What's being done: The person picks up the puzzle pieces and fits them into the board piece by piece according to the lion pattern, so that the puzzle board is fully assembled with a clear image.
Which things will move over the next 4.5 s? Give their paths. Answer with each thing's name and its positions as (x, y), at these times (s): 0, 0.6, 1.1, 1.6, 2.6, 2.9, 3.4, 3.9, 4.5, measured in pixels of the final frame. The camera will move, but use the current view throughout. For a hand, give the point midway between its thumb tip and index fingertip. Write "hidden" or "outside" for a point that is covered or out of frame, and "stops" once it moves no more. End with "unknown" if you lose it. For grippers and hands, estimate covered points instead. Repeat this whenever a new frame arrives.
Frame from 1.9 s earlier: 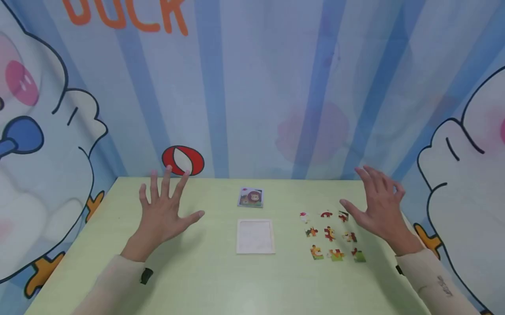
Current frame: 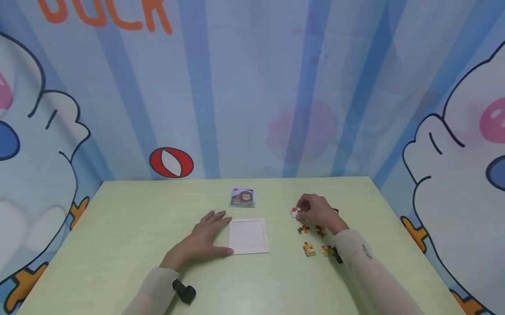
white puzzle piece with pink spot: (296, 212) (281, 213) (260, 219) (243, 225) (236, 225) stops
right hand: (292, 208) (281, 205) (262, 211) (244, 217) (239, 218) (238, 218) (252, 208) (292, 197) (311, 203)

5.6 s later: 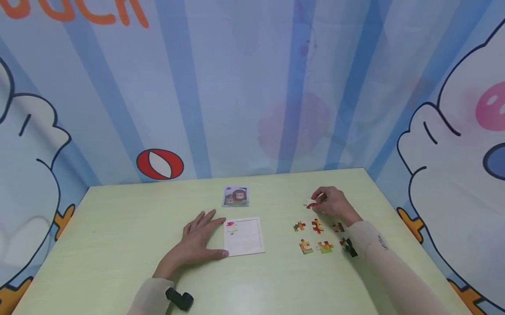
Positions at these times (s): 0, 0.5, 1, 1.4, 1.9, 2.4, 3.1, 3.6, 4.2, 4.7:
white puzzle piece with brown arch: (310, 204) (304, 201) (291, 201) (279, 205) (261, 212) (248, 222) (242, 225) stops
right hand: (307, 200) (301, 194) (290, 194) (279, 198) (262, 205) (248, 213) (244, 216) (245, 215) (246, 213) (278, 195)

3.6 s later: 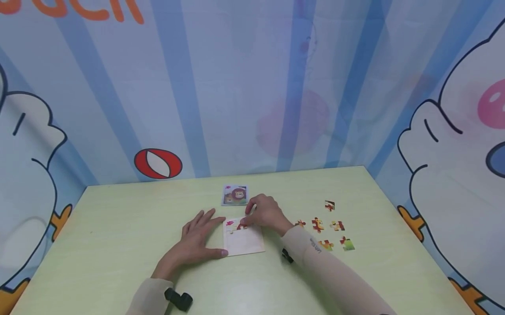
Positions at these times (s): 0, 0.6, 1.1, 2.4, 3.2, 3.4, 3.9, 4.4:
brown puzzle piece with dark green corner: (330, 206) (330, 206) (330, 206) (329, 204) (326, 205) (323, 204) (301, 204) (281, 210)
right hand: (244, 214) (245, 212) (277, 194) (323, 199) (319, 199) (316, 196) (296, 196) (278, 201)

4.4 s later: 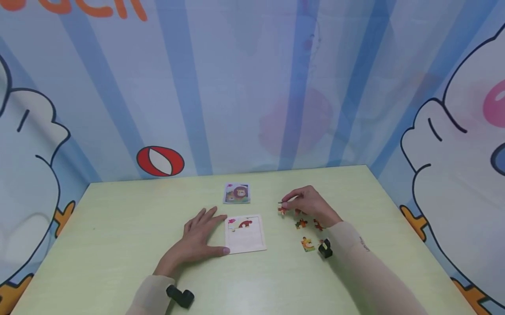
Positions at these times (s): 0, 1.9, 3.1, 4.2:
brown puzzle piece with dark green corner: (282, 208) (255, 222) stops
right hand: (280, 200) (252, 214) (286, 202) (297, 216)

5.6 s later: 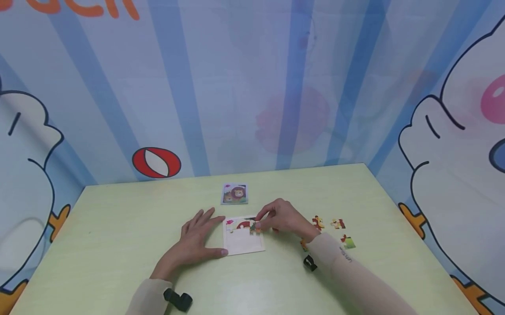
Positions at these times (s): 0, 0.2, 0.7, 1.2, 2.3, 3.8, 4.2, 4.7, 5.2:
green and orange puzzle piece: (256, 227) (250, 231) (241, 233) (235, 235) stops
right hand: (255, 219) (250, 221) (241, 222) (237, 224) (235, 226) (237, 225) (236, 226) (235, 224) (251, 210)

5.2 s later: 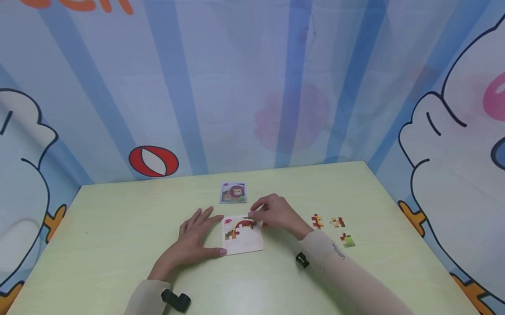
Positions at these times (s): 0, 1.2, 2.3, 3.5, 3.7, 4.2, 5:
red-brown and yellow puzzle piece: (317, 220) (317, 220) (312, 219) (262, 226) (251, 228) (242, 231) (241, 232)
right hand: (250, 209) (312, 213) (306, 209) (259, 214) (250, 216) (243, 219) (240, 222)

